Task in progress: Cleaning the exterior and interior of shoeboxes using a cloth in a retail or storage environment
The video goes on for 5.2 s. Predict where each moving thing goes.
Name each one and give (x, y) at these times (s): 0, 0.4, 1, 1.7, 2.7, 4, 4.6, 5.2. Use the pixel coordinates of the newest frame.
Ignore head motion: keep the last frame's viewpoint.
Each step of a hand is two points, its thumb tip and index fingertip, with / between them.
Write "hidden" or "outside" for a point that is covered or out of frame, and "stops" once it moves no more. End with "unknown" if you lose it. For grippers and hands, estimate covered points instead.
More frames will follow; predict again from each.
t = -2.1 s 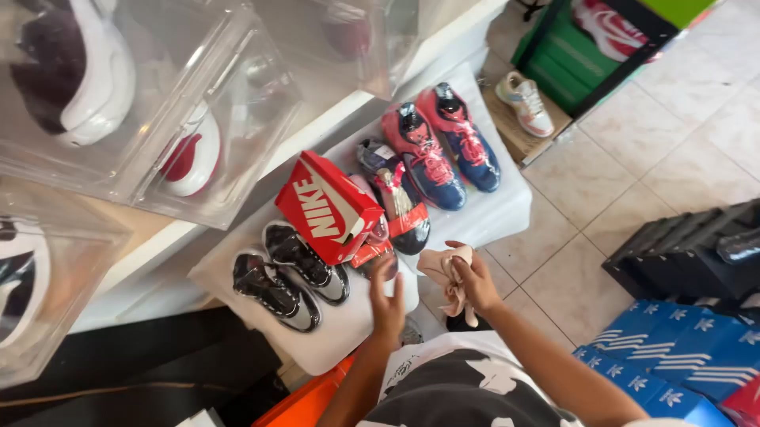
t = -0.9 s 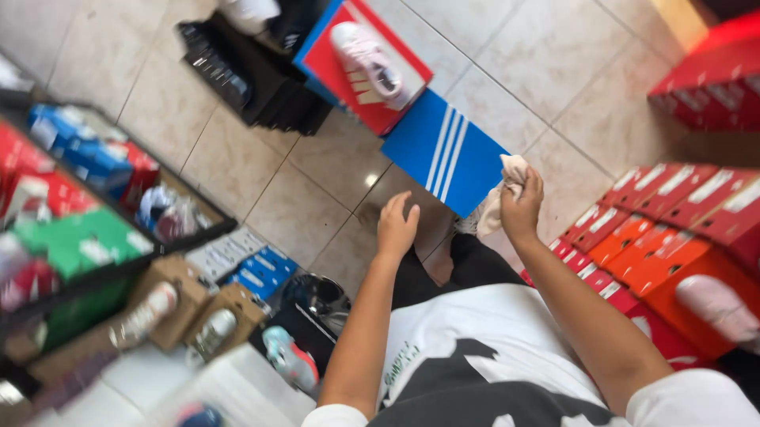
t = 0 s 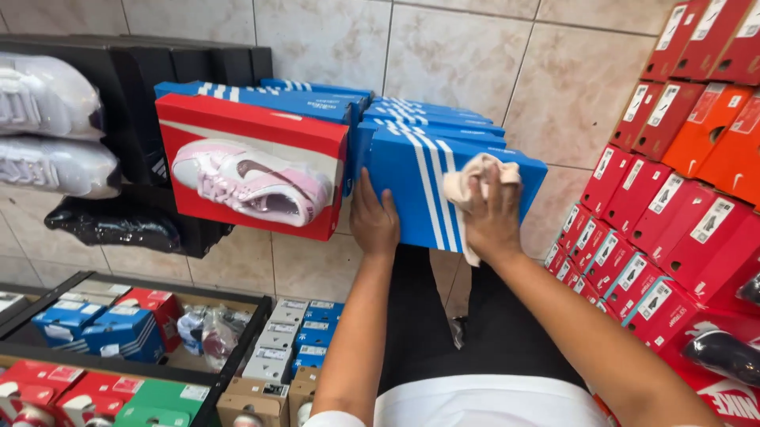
beige cleaning cloth: (477, 187) (441, 154) (499, 162) (488, 160) (533, 185) (406, 295) (407, 214) (399, 236)
blue Adidas shoebox: (449, 192) (444, 207) (476, 186) (458, 210) (502, 226) (443, 262) (480, 211) (493, 210)
left hand: (386, 190)/(363, 170) (382, 189)/(372, 168) (382, 187)/(374, 168) (370, 188)/(369, 163) (381, 185)/(370, 165) (377, 214)/(362, 186) (399, 217)/(378, 197) (387, 235)/(386, 228)
right hand: (462, 204)/(469, 175) (433, 147)/(445, 134) (493, 151)/(487, 147) (463, 181)/(468, 148) (530, 174)/(559, 162) (398, 283)/(398, 260) (501, 209)/(572, 160) (513, 200)/(566, 158)

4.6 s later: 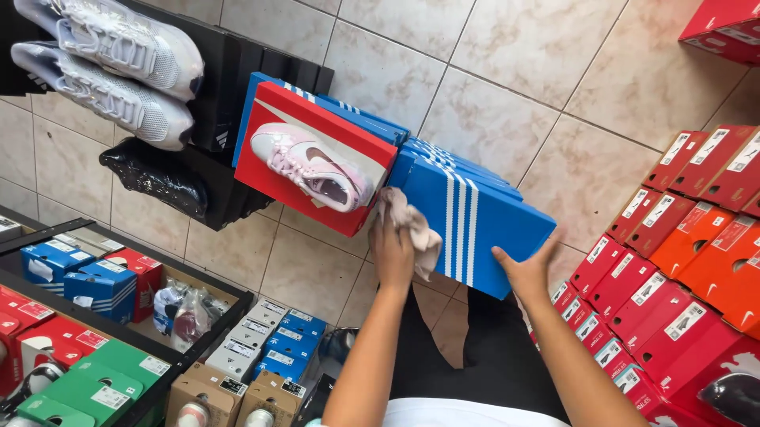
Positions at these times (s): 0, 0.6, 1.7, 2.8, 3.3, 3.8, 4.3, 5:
beige cleaning cloth: (410, 228) (394, 247) (489, 334) (472, 323) (452, 303) (598, 312) (537, 265) (587, 338)
blue Adidas shoebox: (471, 228) (468, 230) (470, 248) (476, 247) (488, 240) (498, 229) (440, 224) (478, 226)
left hand: (402, 228)/(391, 206) (385, 243)/(385, 237) (372, 323)/(370, 296) (369, 324)/(374, 303) (370, 316)/(373, 294) (383, 291)/(387, 258) (406, 259)/(359, 259) (493, 286)/(439, 232)
right hand: (488, 249)/(558, 230) (500, 247)/(554, 227) (483, 324)/(488, 293) (460, 317)/(459, 283) (443, 296)/(437, 267) (624, 258)/(587, 287) (511, 239)/(525, 211) (550, 317)/(548, 286)

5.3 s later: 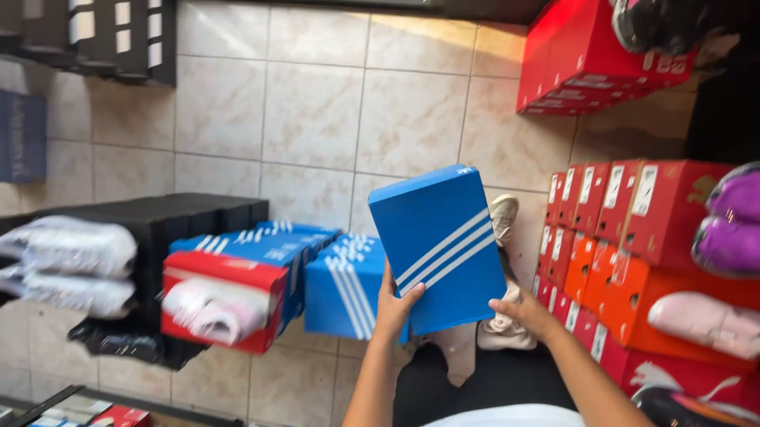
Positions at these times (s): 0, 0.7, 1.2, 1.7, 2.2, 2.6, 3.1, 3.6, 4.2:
beige cleaning cloth: (505, 326) (518, 152) (510, 112) (514, 147) (478, 217) (375, 261) (346, 303) (319, 330) (314, 310)
blue Adidas shoebox: (439, 251) (497, 107) (515, 91) (462, 72) stops
blue Adidas shoebox: (344, 294) (344, 294) (344, 294) (344, 294) (344, 294) (344, 294) (366, 294) (371, 309) (376, 311)
left hand: (429, 284)/(387, 250) (490, 88)/(468, 78) (506, 67)/(486, 61) (468, 124)/(468, 125) (421, 255)/(419, 247) (355, 308)/(344, 315) (317, 331)/(314, 335) (322, 336)/(315, 342) (325, 335)/(318, 342)
right hand: (486, 304)/(490, 273) (525, 126)/(531, 136) (526, 96)/(530, 102) (523, 125)/(518, 127) (477, 205)/(465, 190) (381, 276)/(373, 235) (360, 315)/(340, 299) (291, 347)/(289, 334) (287, 356)/(281, 348)

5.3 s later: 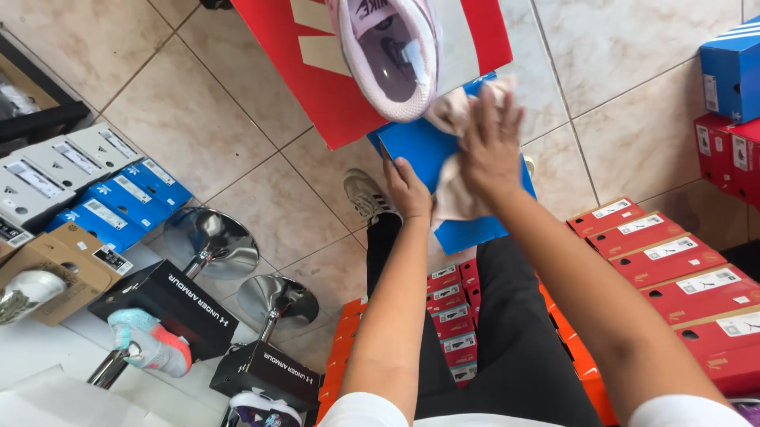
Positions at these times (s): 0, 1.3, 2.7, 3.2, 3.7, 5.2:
beige cleaning cloth: (461, 154) (490, 134) (451, 263) (393, 258) (327, 157) (465, 254)
blue Adidas shoebox: (449, 172) (469, 170) (479, 161) (419, 179) (390, 181) (393, 173)
left hand: (397, 156)/(386, 145) (424, 149)/(396, 152) (427, 145)/(398, 141) (389, 276)/(386, 257) (328, 160)/(329, 148) (455, 241)/(463, 237)
right hand: (465, 139)/(465, 102) (477, 99)/(496, 75) (458, 238)/(455, 244) (403, 262)/(397, 255) (401, 195)/(447, 130) (402, 185)/(454, 131)

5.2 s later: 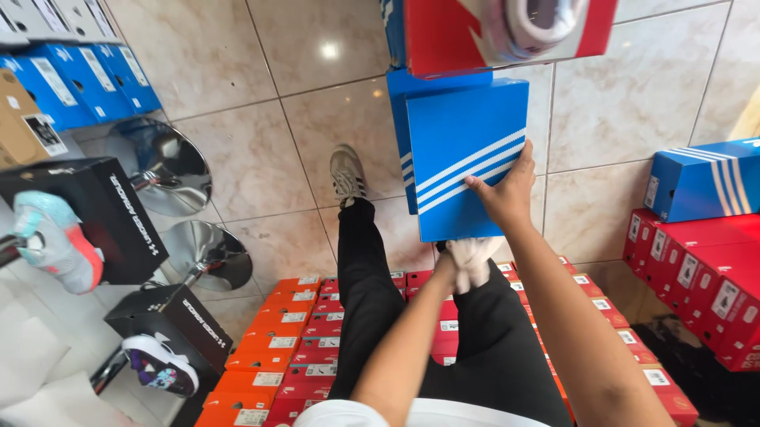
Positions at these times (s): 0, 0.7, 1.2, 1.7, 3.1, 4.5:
beige cleaning cloth: (471, 257) (315, 290) (309, 200) (281, 205) (306, 189) (535, 261)
blue Adidas shoebox: (469, 160) (412, 170) (416, 174) (411, 174) (416, 172) (437, 159)
left hand: (466, 244)/(472, 242) (319, 309)/(311, 286) (282, 230)/(284, 207) (273, 228)/(280, 209) (272, 226)/(281, 207) (472, 173)/(435, 159)
right hand: (467, 174)/(532, 139) (327, 315)/(314, 278) (319, 244)/(322, 202) (294, 238)/(290, 214) (323, 248)/(312, 223) (526, 237)/(539, 206)

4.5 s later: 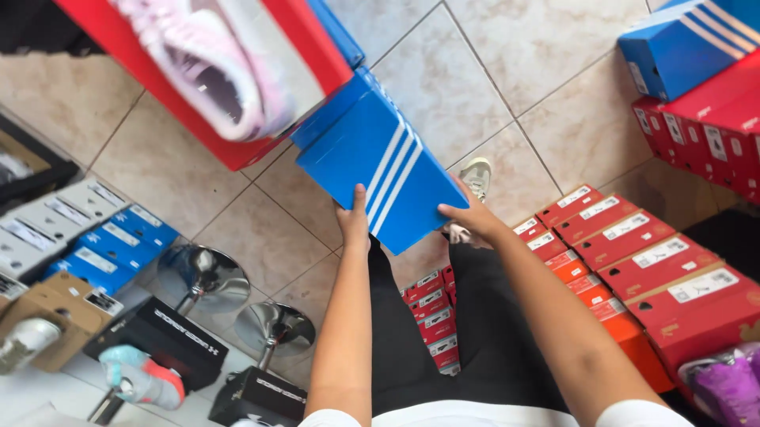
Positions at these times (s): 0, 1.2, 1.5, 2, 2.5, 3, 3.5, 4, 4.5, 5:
beige cleaning cloth: (458, 232) (745, 141) outside outside (598, 203) (422, 98) (374, 139) (372, 139) stops
blue Adidas shoebox: (382, 170) (683, 98) (681, 96) (680, 89) stops
left hand: (364, 184)/(340, 185) outside outside outside (567, 195)/(572, 192) (357, 131)/(331, 136) (320, 171)/(307, 169) (327, 176)/(314, 172) (328, 178)/(313, 172) (330, 180)/(326, 178)
right hand: (428, 218)/(443, 178) outside/(748, 121) outside outside (638, 188)/(610, 186) (402, 140)/(421, 103) (353, 181)/(351, 150) (310, 159)/(316, 150) (312, 168)/(310, 154) (354, 168)/(348, 141)

